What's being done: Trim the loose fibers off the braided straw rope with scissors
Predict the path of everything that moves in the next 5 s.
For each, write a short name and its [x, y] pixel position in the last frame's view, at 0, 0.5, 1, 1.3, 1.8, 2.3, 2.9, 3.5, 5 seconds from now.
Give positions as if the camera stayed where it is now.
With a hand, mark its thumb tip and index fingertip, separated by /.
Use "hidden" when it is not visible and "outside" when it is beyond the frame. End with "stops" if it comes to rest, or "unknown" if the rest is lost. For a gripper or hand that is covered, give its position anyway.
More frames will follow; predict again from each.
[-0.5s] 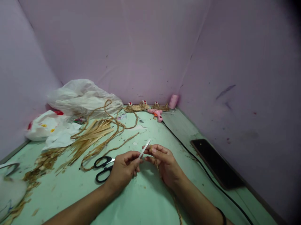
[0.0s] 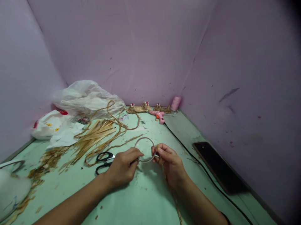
thin white ring: [145, 150] [144, 147] [145, 150] [144, 147] [145, 150] [136, 148] [135, 147] [135, 148] [139, 150]
braided straw rope: [176, 203] [165, 188] [164, 188] [164, 189] [166, 194] [140, 164] [140, 163] [138, 164] [175, 207]
left hand: [136, 161]/[145, 157] [131, 152]/[138, 144] [137, 157]/[143, 154] [137, 157]/[143, 154] [141, 159]/[144, 165] [139, 157]/[141, 163] [138, 156]/[139, 164] [139, 157]/[139, 165] [141, 158]/[140, 163]
right hand: [157, 149]/[155, 153] [158, 147]/[158, 146] [157, 147]/[157, 147] [154, 148]/[153, 148] [152, 150]/[151, 152] [145, 166]/[141, 166] [143, 165]/[141, 166] [146, 163]/[142, 163] [145, 157]/[146, 159]

